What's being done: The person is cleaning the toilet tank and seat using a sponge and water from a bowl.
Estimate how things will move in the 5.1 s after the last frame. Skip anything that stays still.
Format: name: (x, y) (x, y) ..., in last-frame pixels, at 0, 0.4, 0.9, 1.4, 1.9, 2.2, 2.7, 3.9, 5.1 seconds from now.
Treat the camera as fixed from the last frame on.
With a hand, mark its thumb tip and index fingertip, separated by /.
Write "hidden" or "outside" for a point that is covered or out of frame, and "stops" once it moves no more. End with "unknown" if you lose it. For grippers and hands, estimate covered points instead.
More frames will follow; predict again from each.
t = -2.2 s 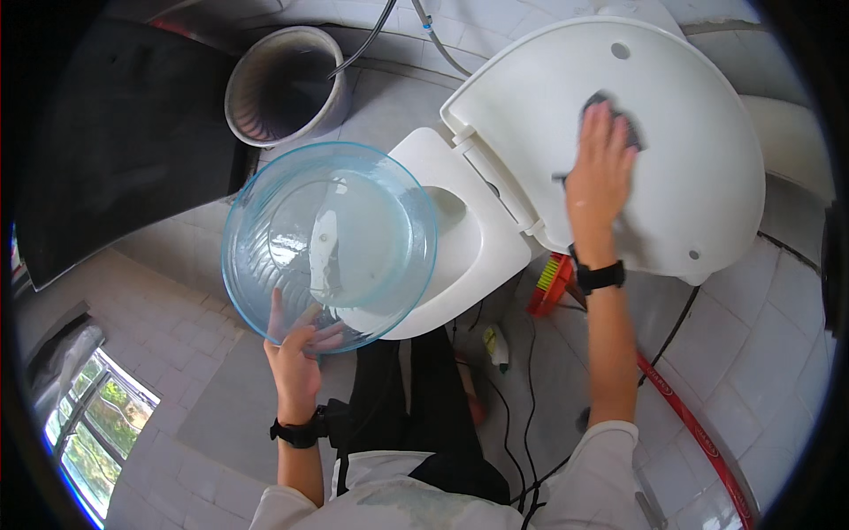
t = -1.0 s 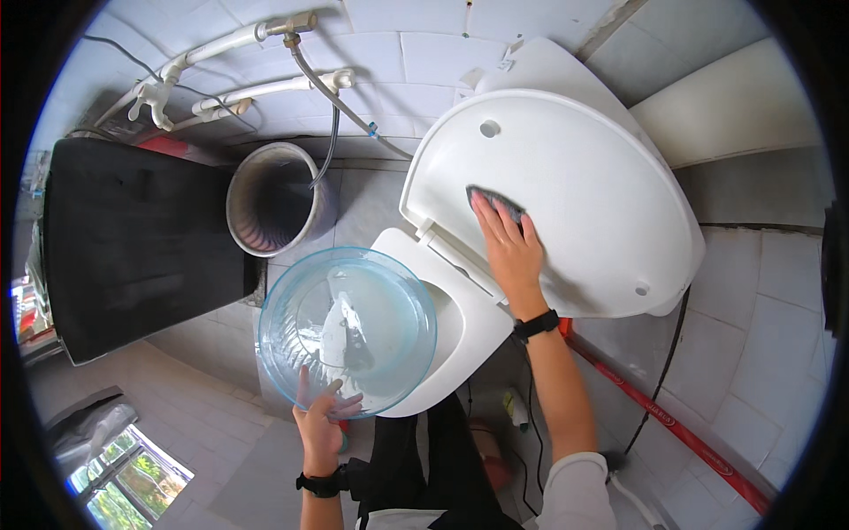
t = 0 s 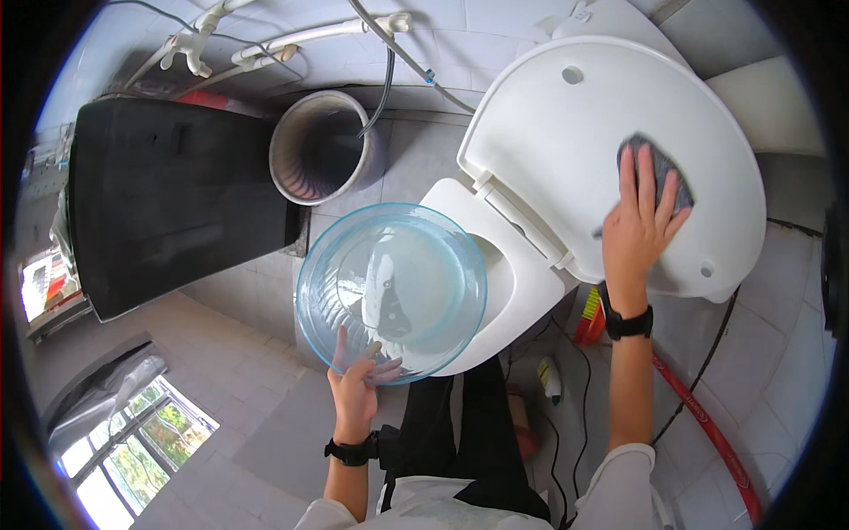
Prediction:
clear blue plastic basin: (391, 293) (390, 294) (391, 290) (380, 283) (362, 284) (371, 279) (366, 286) (386, 276) (403, 267)
grey cleaning cloth: (653, 176) (583, 225) (533, 178) (518, 137) (707, 207) (687, 249) (523, 181) (689, 302) (591, 276)
left hand: (368, 363)/(343, 330) (370, 363)/(344, 330) (372, 358)/(348, 331) (363, 350)/(339, 325) (347, 349)/(327, 324) (352, 342)/(330, 316) (351, 350)/(328, 321) (363, 340)/(341, 312) (377, 339)/(353, 302)
right hand: (629, 196)/(617, 148) (580, 239)/(565, 214) (536, 196)/(518, 168) (523, 161)/(502, 130) (691, 217)/(685, 175) (656, 234)/(684, 218) (527, 199)/(511, 173) (673, 302)/(690, 281) (587, 287)/(584, 267)

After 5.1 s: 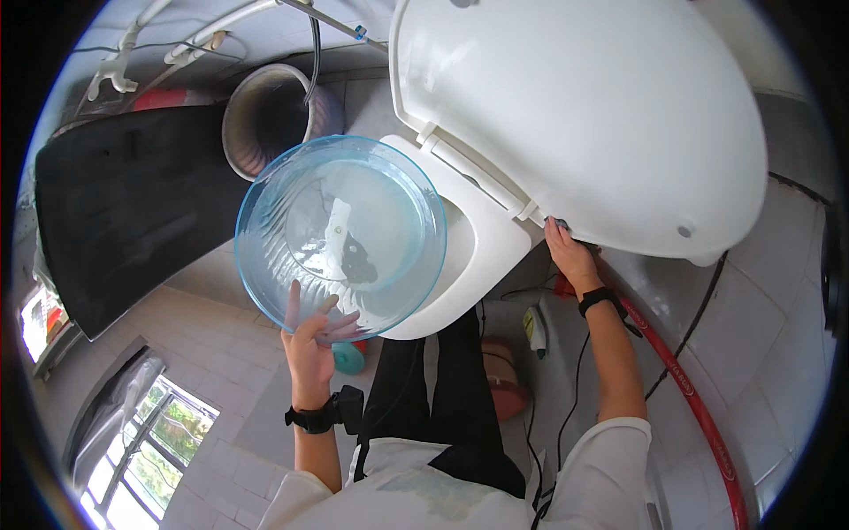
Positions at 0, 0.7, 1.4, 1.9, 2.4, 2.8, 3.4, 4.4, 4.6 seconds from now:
clear blue plastic basin: (341, 238) (280, 307) (222, 381) (231, 396) (257, 386) (285, 367) (341, 295) (386, 249) (389, 238)
grey cleaning cloth: (558, 225) (668, 229) (662, 199) (477, 395) hidden hidden hidden (457, 268) (460, 257)
white toilet lid: (580, 117) (580, 117) (535, 139) (434, 291) (414, 266) (427, 229) (431, 223) (424, 239) (424, 239)
left hand: (320, 317)/(298, 280) (278, 367)/(258, 317) (253, 416)/(235, 370) (252, 420)/(239, 379) (272, 413)/(261, 381) (296, 400)/(284, 371) (336, 339)/(321, 309) (363, 309)/(335, 278) (365, 299)/(333, 268)
right hand: (556, 237)/(550, 216) (638, 255)/(632, 238) (696, 174)/(701, 114) (490, 397)/(474, 355) (391, 369)/(384, 355) (390, 343)/(387, 335) (400, 340)/(389, 329) (467, 228)/(446, 224) (471, 217)/(446, 214)

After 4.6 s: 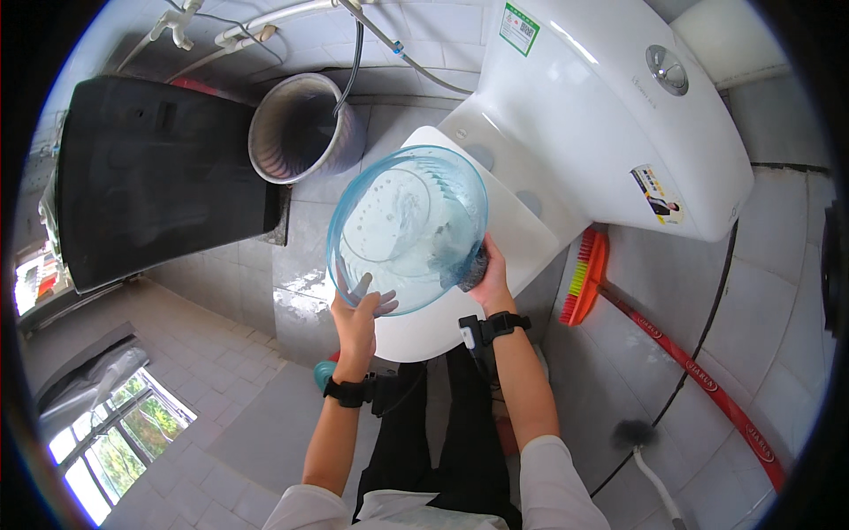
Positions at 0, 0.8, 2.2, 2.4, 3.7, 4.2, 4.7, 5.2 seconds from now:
clear blue plastic basin: (407, 231) (455, 198) stops
grey cleaning cloth: (472, 269) (540, 235) outside (600, 30) (719, 179) (733, 150) (735, 150) (738, 156)
left hand: (374, 293)/(345, 262) (431, 257)/(420, 231) (440, 266)/(372, 254) (434, 270)/(366, 256) (432, 267)/(364, 250) (431, 263)/(363, 247) stops
right hand: (486, 229)/(462, 225) (555, 196)/(534, 201) (525, 5)/outside (546, 48)/(567, 9) (687, 182)/(702, 161) (713, 147)/(723, 132) (721, 148)/(732, 135) (718, 146)/(732, 137)

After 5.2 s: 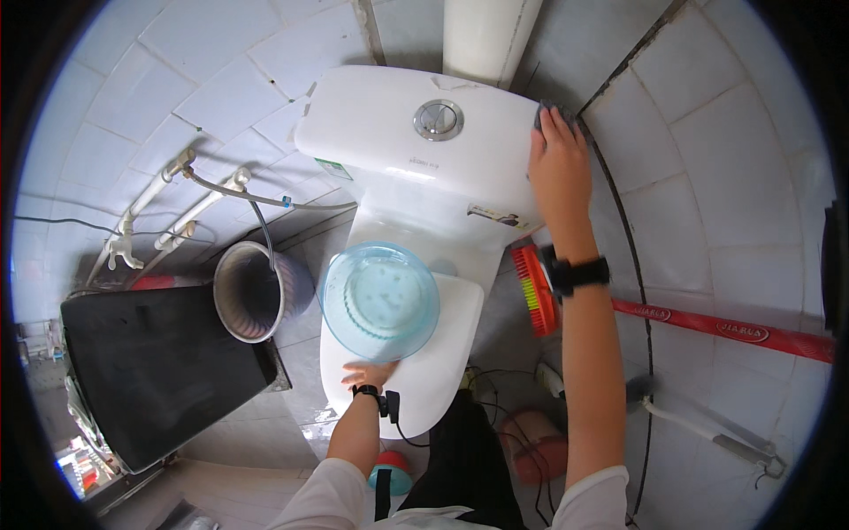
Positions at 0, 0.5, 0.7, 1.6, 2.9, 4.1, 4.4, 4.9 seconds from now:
grey cleaning cloth: (552, 119) (550, 128) (502, 119) (455, 113) (341, 75) (384, 145) (322, 128) (490, 167)
right hand: (528, 130)/(538, 108) (526, 142)/(533, 120) (483, 140)/(488, 116) (429, 137)/(433, 112) (325, 95)/(330, 80) (379, 176)/(355, 152) (328, 161)/(306, 142) (467, 189)/(459, 171)

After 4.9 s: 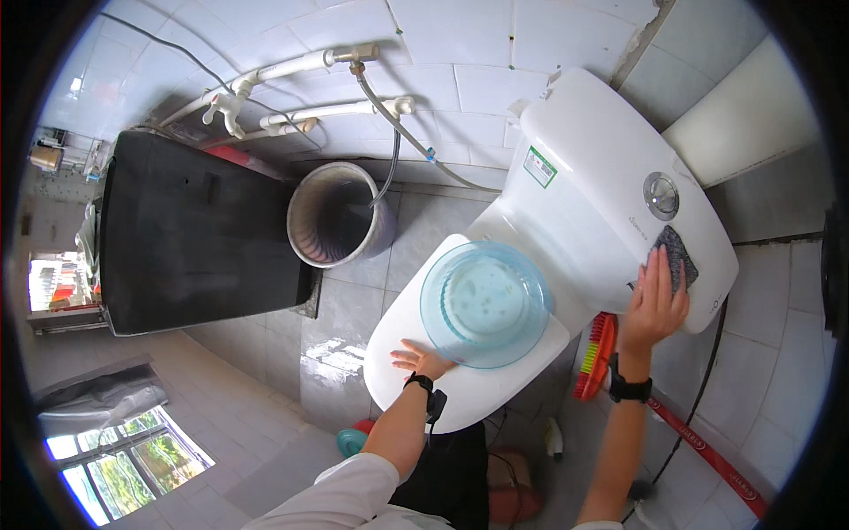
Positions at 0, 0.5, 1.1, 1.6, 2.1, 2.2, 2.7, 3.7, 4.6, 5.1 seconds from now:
grey cleaning cloth: (673, 258) (635, 197) (629, 202) (669, 269) (687, 300) (683, 293) (682, 295) (674, 273) (644, 232) (655, 249)
right hand: (642, 262)/(648, 245) (604, 234)/(615, 190) (611, 225)/(620, 188) (644, 265)/(660, 246) (662, 305)/(671, 284) (657, 297)/(664, 277) (660, 304)/(671, 283) (646, 290)/(657, 267) (618, 245)/(627, 219) (632, 255)/(635, 229)

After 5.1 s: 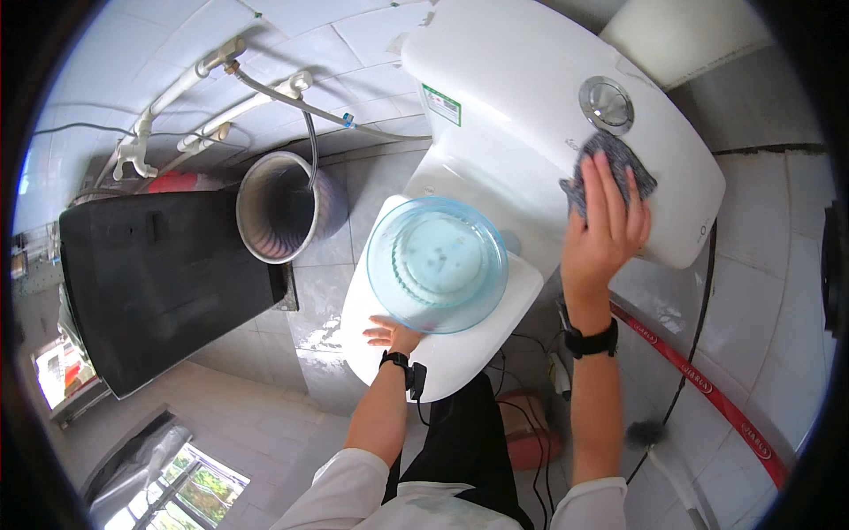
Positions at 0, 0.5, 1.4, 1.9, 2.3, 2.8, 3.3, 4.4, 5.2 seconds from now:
grey cleaning cloth: (609, 172) (483, 76) (660, 201) (636, 169) (644, 168) (665, 195) (653, 197) (487, 17) (593, 130)
right hand: (581, 183)/(576, 152) (467, 118)/(455, 79) (625, 221)/(642, 185) (633, 161)/(646, 133) (628, 166)/(640, 134) (647, 201)/(658, 163) (631, 217)/(635, 173) (482, 12)/outside (574, 162)/(572, 115)

